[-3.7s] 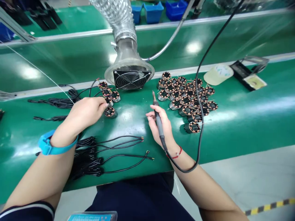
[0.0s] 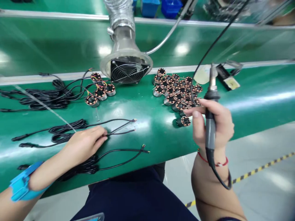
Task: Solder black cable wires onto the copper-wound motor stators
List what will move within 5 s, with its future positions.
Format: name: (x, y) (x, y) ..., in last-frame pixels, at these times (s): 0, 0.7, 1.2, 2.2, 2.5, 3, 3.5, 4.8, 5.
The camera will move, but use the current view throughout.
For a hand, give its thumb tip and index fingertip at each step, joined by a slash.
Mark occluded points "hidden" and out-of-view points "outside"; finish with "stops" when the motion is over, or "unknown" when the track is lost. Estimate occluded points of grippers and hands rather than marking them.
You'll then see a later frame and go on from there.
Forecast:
soldering iron: (211, 120) (155, 108) (143, 115) (152, 119) (155, 117) (152, 118) (151, 120) (152, 119) (146, 120)
solder wire: (48, 109) (41, 69) (31, 66) (55, 74) (51, 75) (48, 75) (48, 75) (47, 79) (54, 89)
copper-wound stator: (159, 91) (147, 104) (136, 115) (135, 119) (137, 120) stops
left hand: (107, 137)/(106, 137) (121, 126)/(120, 128) (128, 115)/(131, 111) (132, 122)/(129, 118) (135, 124)/(129, 123) (132, 123)/(129, 125) (132, 123)/(128, 126) (128, 119)/(124, 124) (131, 120)/(128, 124)
right hand: (191, 114)/(198, 100) (149, 106)/(144, 98) (135, 120)/(135, 105) (146, 122)/(144, 112) (144, 119)/(145, 107) (141, 117)/(140, 108) (143, 119)/(143, 109) (138, 125)/(143, 106) (135, 126)/(137, 109)

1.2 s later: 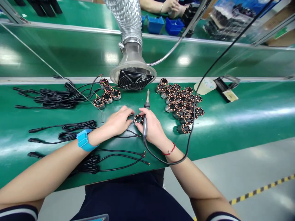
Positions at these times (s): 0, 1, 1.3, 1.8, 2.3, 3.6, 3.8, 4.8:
soldering iron: (146, 120) (154, 124) (156, 123) (154, 123) (153, 125) (154, 124) (148, 125) (161, 128)
solder wire: (53, 71) (72, 78) (68, 79) (66, 78) (66, 79) (65, 82) (70, 91) (84, 92)
coiled black cable: (78, 126) (81, 125) (81, 125) (80, 125) (80, 125) (80, 125) (82, 124) (85, 124)
left hand: (131, 119)/(134, 115) (134, 126)/(131, 122) (138, 128)/(131, 126) (134, 127)/(131, 129) (135, 127)/(131, 130) (131, 123)/(127, 127) (134, 124)/(131, 127) (136, 126)/(133, 128)
right hand: (137, 124)/(138, 110) (148, 127)/(146, 117) (147, 123)/(148, 112) (144, 122)/(143, 113) (145, 124)/(146, 114) (140, 129)/(146, 112) (137, 130)/(140, 114) (151, 124)/(154, 114)

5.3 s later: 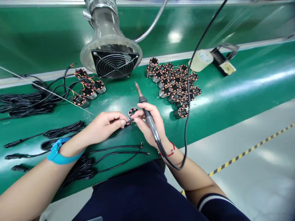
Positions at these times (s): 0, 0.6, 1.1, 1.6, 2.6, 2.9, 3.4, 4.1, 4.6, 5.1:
soldering iron: (149, 118) (147, 121) (158, 130) (168, 138) (141, 117) (142, 116) (140, 119) (137, 121) (142, 117) (156, 122)
solder wire: (48, 91) (47, 93) (59, 101) (67, 104) (61, 102) (55, 100) (54, 88) (54, 83) (59, 88) (64, 93)
copper-wound stator: (133, 114) (133, 114) (134, 114) (134, 114) (132, 115) (133, 113) (131, 114) (129, 116) (131, 116) (128, 117)
left hand: (126, 121)/(127, 125) (131, 122)/(129, 128) (127, 116)/(125, 120) (127, 115)/(126, 120) (128, 115)/(126, 118) (127, 115)/(126, 117) (126, 116)/(125, 117) (120, 112)/(121, 115) (126, 117)/(127, 120) (125, 116)/(126, 120)
right hand: (135, 118)/(138, 105) (133, 122)/(136, 109) (146, 126)/(146, 116) (150, 132)/(152, 127) (135, 116)/(129, 104) (134, 118)/(130, 106) (132, 118)/(128, 107) (132, 119)/(125, 109) (136, 121)/(132, 104) (145, 118)/(144, 104)

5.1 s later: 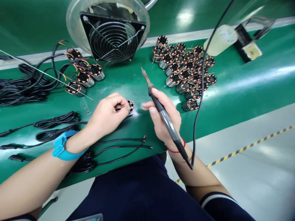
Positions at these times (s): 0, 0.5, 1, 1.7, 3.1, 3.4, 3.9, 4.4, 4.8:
soldering iron: (164, 115) (177, 138) (177, 138) (149, 109) (147, 108) (146, 110) (146, 111) (146, 111) (148, 112)
solder wire: (48, 75) (60, 83) (64, 85) (56, 82) (45, 80) (46, 88) (44, 87) (50, 67) (52, 68)
coiled black cable: (57, 121) (62, 119) (63, 119) (59, 120) (55, 121) stops
left hand: (127, 107)/(128, 112) (125, 107)/(126, 111) (127, 107)/(127, 111) (127, 106)/(127, 111) (125, 103)/(126, 106) (122, 102)/(123, 105) (123, 100)/(123, 103) (126, 107)/(128, 112) (126, 111)/(128, 113)
right hand: (150, 109)/(150, 91) (154, 129)/(158, 123) (154, 129)/(157, 122) (139, 108)/(134, 90) (135, 111)/(136, 89) (135, 111)/(135, 92) (132, 111)/(133, 93) stops

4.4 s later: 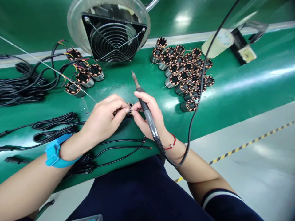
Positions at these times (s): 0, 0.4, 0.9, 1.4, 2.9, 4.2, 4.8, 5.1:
soldering iron: (147, 112) (149, 113) (148, 109) (148, 108) (174, 137) (149, 105) (146, 107) (145, 107)
solder wire: (51, 68) (52, 68) (49, 81) (53, 79) (66, 89) (54, 84) (54, 88) (52, 87)
coiled black cable: (55, 121) (56, 121) (55, 121) (56, 121) (62, 120) (59, 121) stops
right hand: (133, 111)/(134, 94) (135, 111)/(134, 94) (136, 107)/(136, 89) (137, 107)/(135, 89) (155, 128)/(155, 121) (138, 107)/(132, 90) (137, 106)/(132, 92) (135, 107)/(131, 95)

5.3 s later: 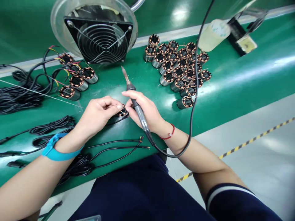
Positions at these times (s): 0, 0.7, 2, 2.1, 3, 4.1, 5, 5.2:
soldering iron: (137, 108) (136, 109) (137, 108) (135, 106) (135, 110) (143, 106) (145, 109) (137, 110)
solder wire: (41, 94) (44, 80) (41, 60) (43, 60) (38, 86) outside outside outside
copper-wound stator: (123, 112) (122, 108) (121, 111) (121, 112) (121, 113) (82, 88) stops
coiled black cable: (51, 126) (53, 124) (47, 127) (48, 126) (46, 127) (33, 129) outside outside
coiled black cable: (41, 142) (41, 142) (41, 142) (41, 142) (41, 142) (41, 142) (36, 143) (29, 149)
left hand: (123, 106)/(122, 108) (117, 108)/(120, 108) (115, 109)/(121, 110) (115, 110)/(122, 111) (119, 107)/(120, 109) (62, 74)/(66, 77) (50, 114)/(46, 113) (105, 108)/(104, 107)
right hand: (128, 107)/(121, 95) (128, 108)/(121, 97) (128, 108)/(121, 96) (128, 109)/(121, 94) (125, 107)/(118, 96) (132, 102)/(127, 92) (130, 104)/(125, 93) (124, 113)/(121, 99)

